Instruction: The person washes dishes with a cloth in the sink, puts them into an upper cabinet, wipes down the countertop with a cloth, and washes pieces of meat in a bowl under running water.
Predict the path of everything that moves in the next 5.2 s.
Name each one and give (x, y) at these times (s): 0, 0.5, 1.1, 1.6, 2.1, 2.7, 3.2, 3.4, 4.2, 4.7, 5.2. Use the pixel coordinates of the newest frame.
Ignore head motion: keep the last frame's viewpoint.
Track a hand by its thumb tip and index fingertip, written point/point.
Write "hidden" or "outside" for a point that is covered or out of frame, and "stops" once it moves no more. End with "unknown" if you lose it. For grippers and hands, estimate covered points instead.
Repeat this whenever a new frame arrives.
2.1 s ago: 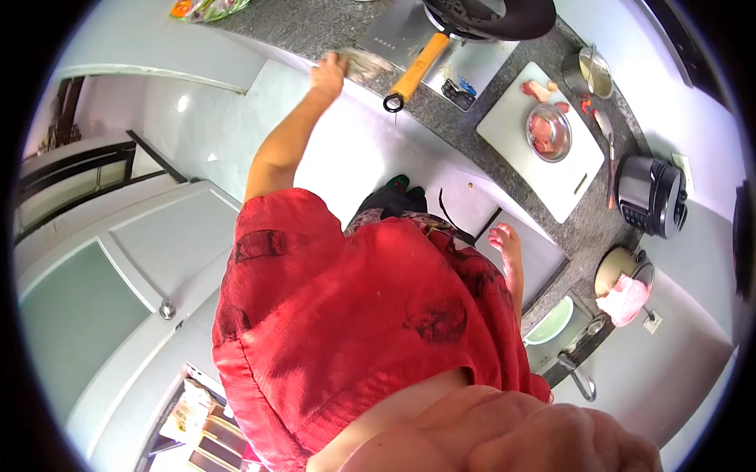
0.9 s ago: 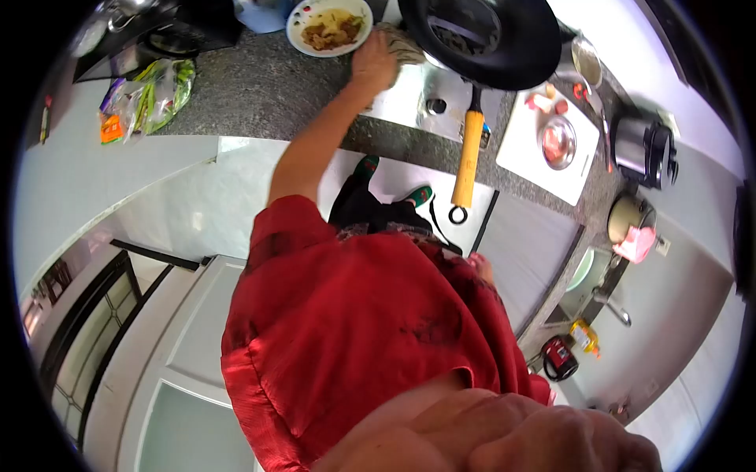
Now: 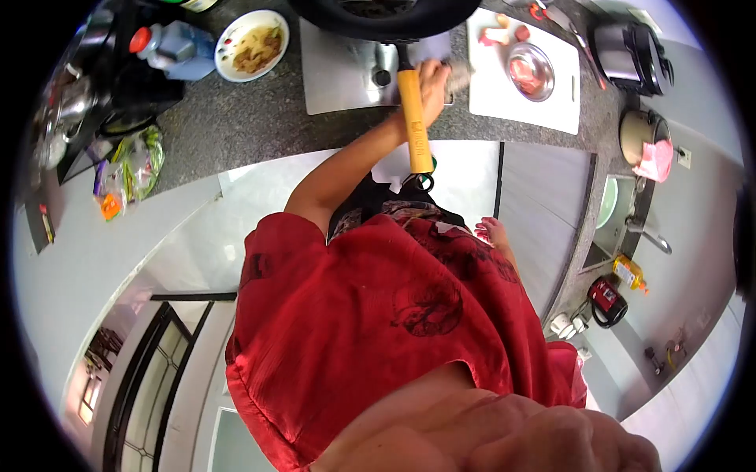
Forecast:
gray-brown dishcloth: (455, 77) (436, 42) (444, 116) (570, 157) (610, 121) stops
small steel bowl: (530, 72) (530, 72) (530, 72) (530, 72) (530, 72) (559, 103) (569, 117) (578, 125) (612, 228) (620, 233) (618, 224)
fatty raw meat pieces: (500, 33) (500, 33) (500, 33) (500, 33) (500, 33) (500, 33) (537, 35) (537, 31) (632, 193) (633, 239) (621, 232)
left hand: (441, 83)/(447, 75) (440, 54)/(441, 40) (474, 158)/(481, 149) (598, 175)/(604, 165) (515, 67)/(513, 56) (544, 85)/(539, 75) (545, 43)/(532, 37) (536, 37)/(526, 27) (635, 195)/(633, 191) (634, 239)/(638, 231) (641, 233)/(639, 235)
right hand: (483, 220)/(480, 218) (486, 228)/(483, 226) (535, 223)/(531, 220) (611, 171)/(603, 163) (616, 138)/(610, 130) (577, 120)/(569, 114) (581, 137)/(574, 133) (587, 146)/(581, 142) (607, 242)/(604, 236) (621, 241)/(619, 235) (617, 237)/(616, 231)

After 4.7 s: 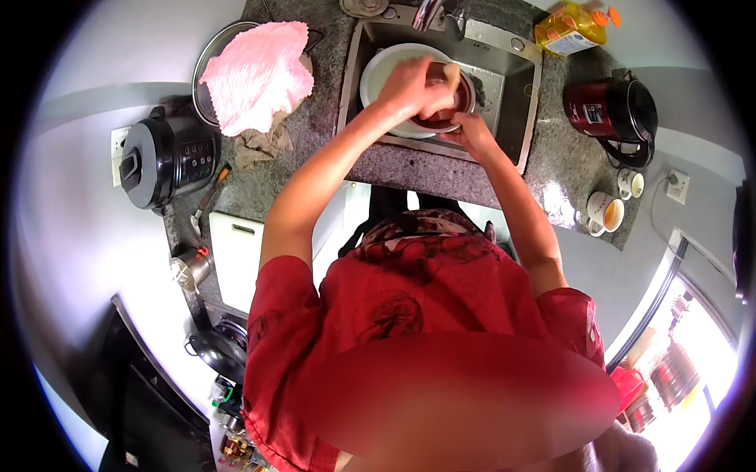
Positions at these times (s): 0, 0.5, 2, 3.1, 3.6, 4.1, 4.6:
small steel bowl: (443, 99) (431, 94) (396, 85) (440, 105) (469, 101) (488, 101) (505, 114)
fatty raw meat pieces: (444, 87) (442, 97) hidden hidden hidden (495, 102) (501, 110)
left hand: (443, 87)/(430, 60) (454, 25)/(461, 24) (412, 93)/(414, 78) (457, 106)/(453, 97) (479, 94)/(475, 87) (485, 109)/(490, 83) (478, 51)/(481, 40)
right hand: (453, 116)/(442, 112) (447, 115)/(439, 111) (417, 95)/(408, 97) (455, 121)/(443, 118) (481, 116)/(470, 114) (498, 118)/(500, 110) (518, 138)/(516, 141)

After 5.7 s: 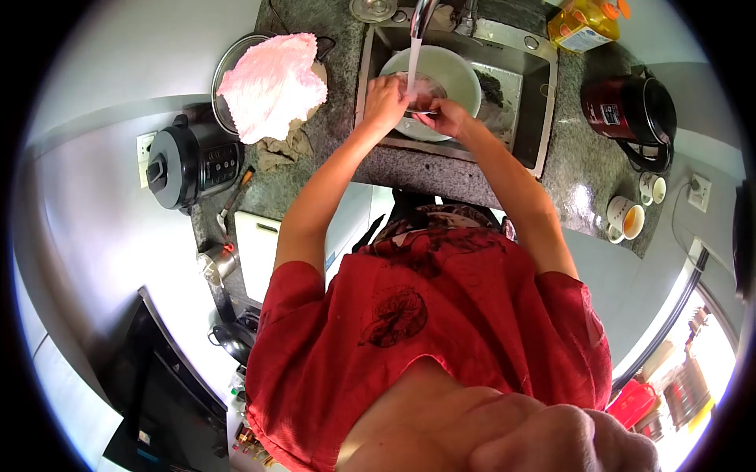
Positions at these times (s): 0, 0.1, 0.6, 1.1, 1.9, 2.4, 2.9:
small steel bowl: (413, 97) (415, 100) (453, 112) (418, 95) (536, 104) (549, 153) (496, 153)
fatty raw meat pieces: hidden hidden (459, 108) (486, 107) (533, 110) (542, 155) (491, 152)
left hand: (404, 95)/(399, 80) (421, 106)/(416, 85) (455, 103)/(449, 95) (425, 85)/(416, 84) (526, 93)/(532, 91) (487, 36)/(491, 37) (495, 173)/(501, 166)
right hand: (428, 105)/(418, 101) (428, 111)/(419, 108) (465, 121)/(457, 123) (429, 99)/(431, 107) (550, 124)/(550, 110) (558, 182)/(553, 171) (514, 176)/(505, 167)

